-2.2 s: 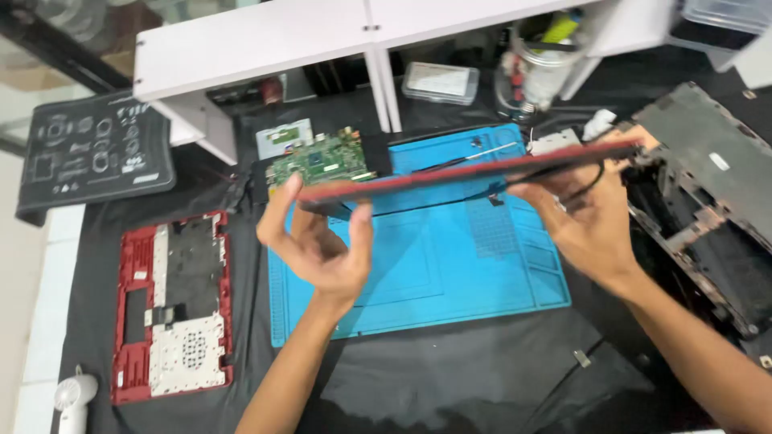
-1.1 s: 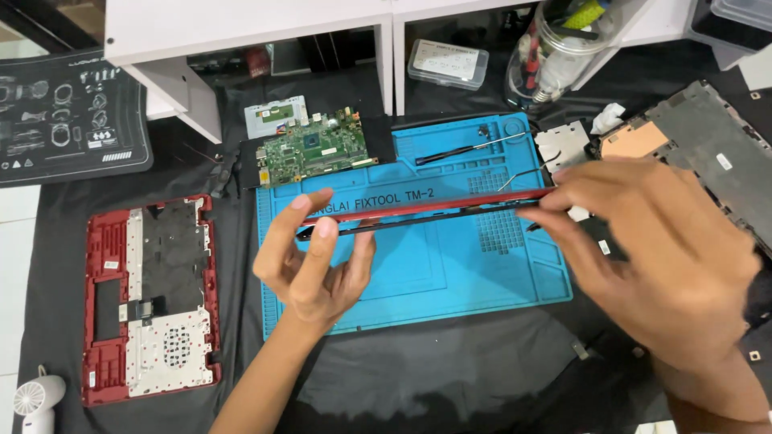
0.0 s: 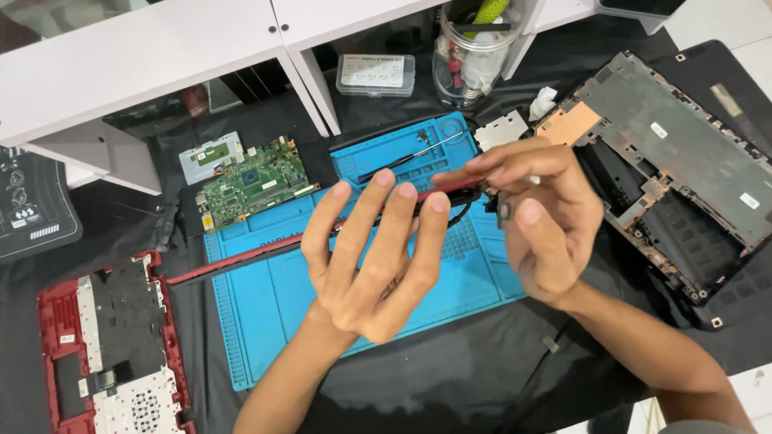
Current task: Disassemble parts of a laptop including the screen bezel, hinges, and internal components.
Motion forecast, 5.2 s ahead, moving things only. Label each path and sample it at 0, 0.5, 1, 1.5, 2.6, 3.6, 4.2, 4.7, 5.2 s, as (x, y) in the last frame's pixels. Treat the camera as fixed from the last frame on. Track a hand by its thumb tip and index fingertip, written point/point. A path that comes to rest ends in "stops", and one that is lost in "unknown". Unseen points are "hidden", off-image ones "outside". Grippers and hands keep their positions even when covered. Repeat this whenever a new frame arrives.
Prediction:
red laptop lid with LCD panel: (332, 234) (302, 225) (384, 231) (393, 247) (391, 245) (403, 242) (391, 238) stops
black screen bezel: (332, 241) (302, 233) (386, 246) (391, 257) (388, 254) (402, 251) (391, 248) stops
left hand: (415, 203)/(440, 203) (380, 195)/(415, 186) (230, 262)/(172, 268) (281, 270)/(241, 259) (289, 268)/(253, 266) (292, 268)/(255, 266) (287, 264)/(253, 265) (289, 264)/(256, 266) (286, 261)/(228, 264)
right hand: (529, 203)/(501, 185) (455, 204)/(462, 155) (415, 224)/(401, 196) (401, 254)/(367, 233) (328, 262)/(325, 250) (424, 247)/(433, 244) (428, 225)/(451, 214) (466, 229)/(478, 209) (497, 219)/(492, 196)

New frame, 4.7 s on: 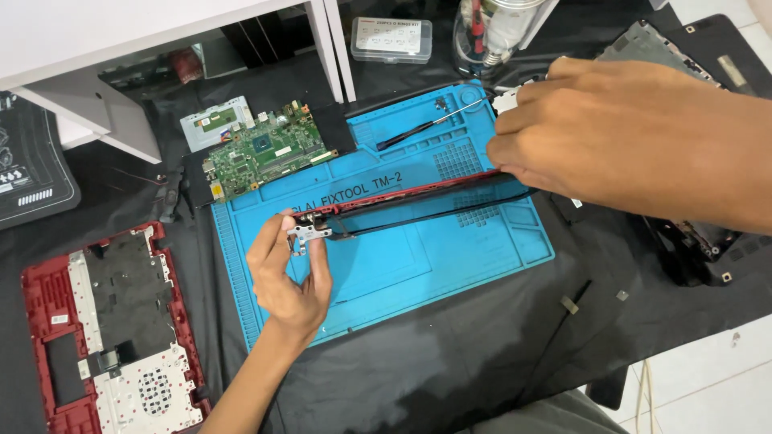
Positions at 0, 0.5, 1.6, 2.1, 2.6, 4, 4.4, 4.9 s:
red laptop lid with LCD panel: (440, 193) (440, 190) (419, 201) (413, 197) (404, 189) (449, 177) (437, 158) (401, 229)
black screen bezel: (440, 204) (442, 201) (432, 211) (424, 209) (411, 203) (450, 184) (439, 159) (401, 229)
left hand: (316, 230)/(287, 229) (323, 221)/(270, 219) (507, 184)/(526, 169) (514, 179)/(524, 160) (505, 177)/(527, 148) (435, 169)/(457, 132) (358, 164)/(314, 122) (341, 237)/(325, 224)
right hand: (517, 184)/(526, 165) (550, 173)/(543, 151) (626, 153)/(607, 137) (614, 150)/(598, 137) (566, 177)/(572, 167) (527, 217)/(541, 197) (536, 263)/(542, 204) (466, 195)/(456, 170)

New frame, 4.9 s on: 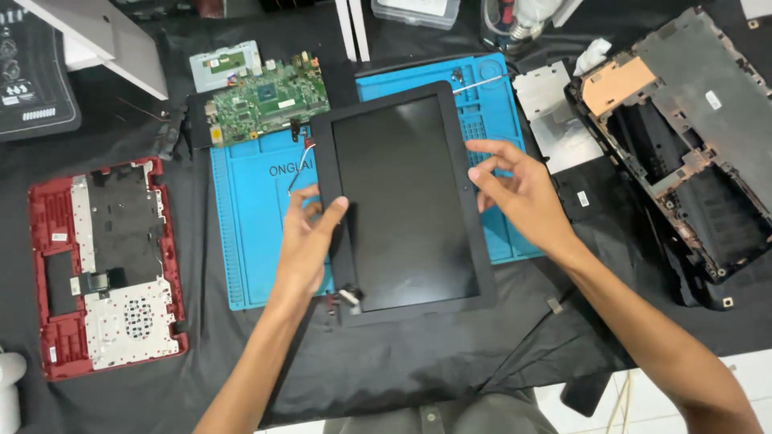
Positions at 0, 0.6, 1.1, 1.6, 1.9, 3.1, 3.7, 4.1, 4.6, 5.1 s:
black screen bezel: (404, 203) (413, 199) (410, 193) (431, 171) (453, 147) (403, 271) (309, 243) (144, 267) (144, 266) (117, 278)
left hand: (342, 203)/(329, 188) (356, 214)/(319, 181) (356, 221)/(317, 181) (351, 236)/(311, 177) (329, 260)/(319, 188) (255, 198)/(320, 220) (209, 363)/(189, 312) (24, 335)/outside (9, 340)/outside (36, 306)/(16, 272)
right hand: (474, 176)/(468, 149) (446, 169)/(465, 149) (445, 149)/(443, 129) (479, 85)/(459, 91) (543, 149)/(528, 134) (408, 238)/(390, 183) (352, 225)/(345, 205) (170, 309)/(168, 260) (172, 313)/(174, 273) (176, 318)/(170, 276)

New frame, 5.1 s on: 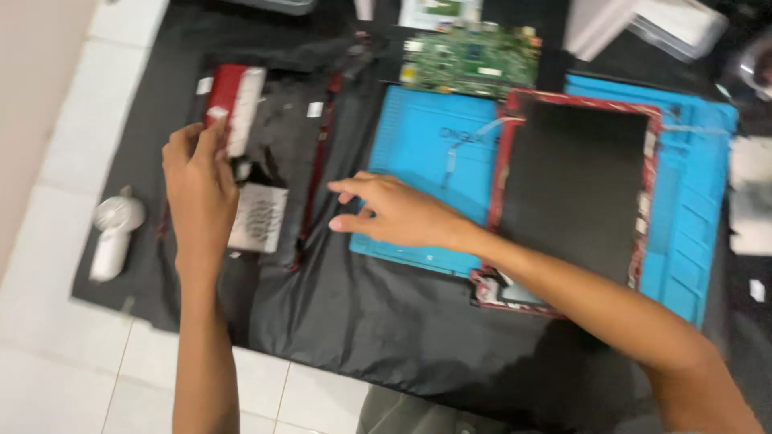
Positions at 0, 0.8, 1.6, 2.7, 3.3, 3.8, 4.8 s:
laptop bottom case with copper patch: hidden outside (560, 252) (226, 167) (211, 149) (217, 135) (237, 124)
green motherboard with black backing slab: (470, 60) (470, 60) (470, 60) (470, 60) (470, 60) (470, 60) (473, 9)
left hand: (220, 159)/(221, 122) (613, 261)/(638, 243) (417, 241)/(433, 222) (201, 281)/(144, 272) (190, 263)/(162, 247) (214, 247)/(172, 229) (241, 236)/(200, 214)
right hand: (336, 226)/(334, 185) outside (564, 394)/(544, 324) (288, 63)/(283, 52) (278, 45)/(293, 49) (344, 125)/(334, 76) (443, 43)/outside

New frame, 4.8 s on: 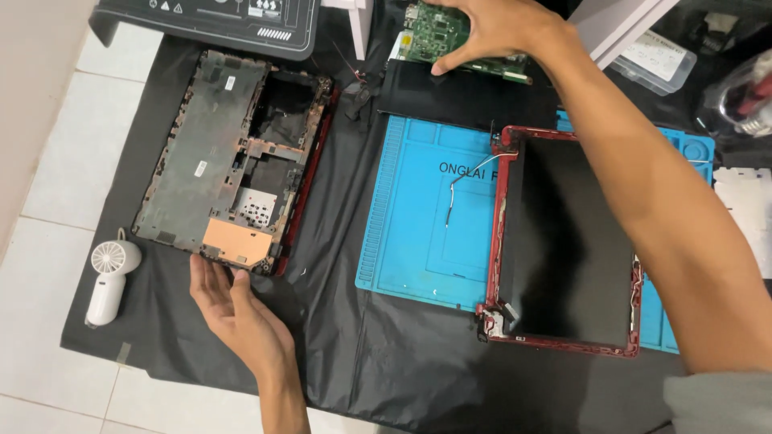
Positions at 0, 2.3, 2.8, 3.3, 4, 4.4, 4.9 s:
red laptop lid with LCD panel: (567, 239) (567, 239) (567, 239) (567, 239) (579, 234) (564, 230) (552, 263)
laptop bottom case with copper patch: (235, 163) (237, 158) (246, 161) (275, 150) stops
black screwdriver with blue cap: (697, 160) (697, 160) (697, 160) (697, 160) (697, 160) (697, 160) (652, 139)
left hand: (239, 274)/(195, 252) (246, 269)/(206, 249) (269, 269)/(221, 246) (384, 220)/(383, 197) (517, 204)/(515, 163) (501, 196)/(488, 153) (504, 200)/(506, 170)
right hand: (438, 75)/outside (428, 72)/(421, 1) (533, 121)/(523, 111) (685, 251)/(692, 245) (668, 263)/(674, 240) (671, 251)/(673, 241) (698, 145)/(697, 138)

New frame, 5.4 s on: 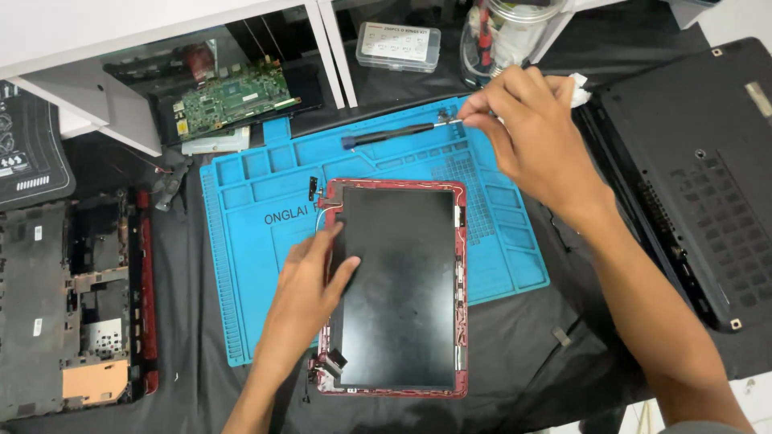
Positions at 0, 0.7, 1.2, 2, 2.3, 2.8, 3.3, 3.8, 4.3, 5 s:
red laptop lid with LCD panel: (396, 287) (398, 290) (398, 290) (398, 290) (398, 290) (398, 290) (398, 290) (398, 290) (398, 290) (413, 287)
black screwdriver with blue cap: (416, 128) (384, 183) (384, 200) (388, 184) (383, 187) (360, 163) (287, 138) (292, 132) (356, 160) (410, 137)
left hand: (353, 258)/(335, 225) (413, 199)/(418, 175) (418, 213)/(423, 195) (413, 197)/(413, 182) (413, 195)/(411, 178) (389, 169)/(387, 155) (316, 138)/(303, 124) (319, 132)/(311, 125) (385, 171)/(381, 161) (338, 190)/(334, 186)
right hand: (469, 121)/(471, 118) (475, 194)/(483, 181) (464, 198)/(466, 179) (461, 194)/(476, 182) (445, 194)/(438, 170) (470, 127)/(478, 117) (444, 114)/(442, 109) (452, 108)/(446, 105) (397, 176)/(385, 150) (429, 109)/(422, 114)

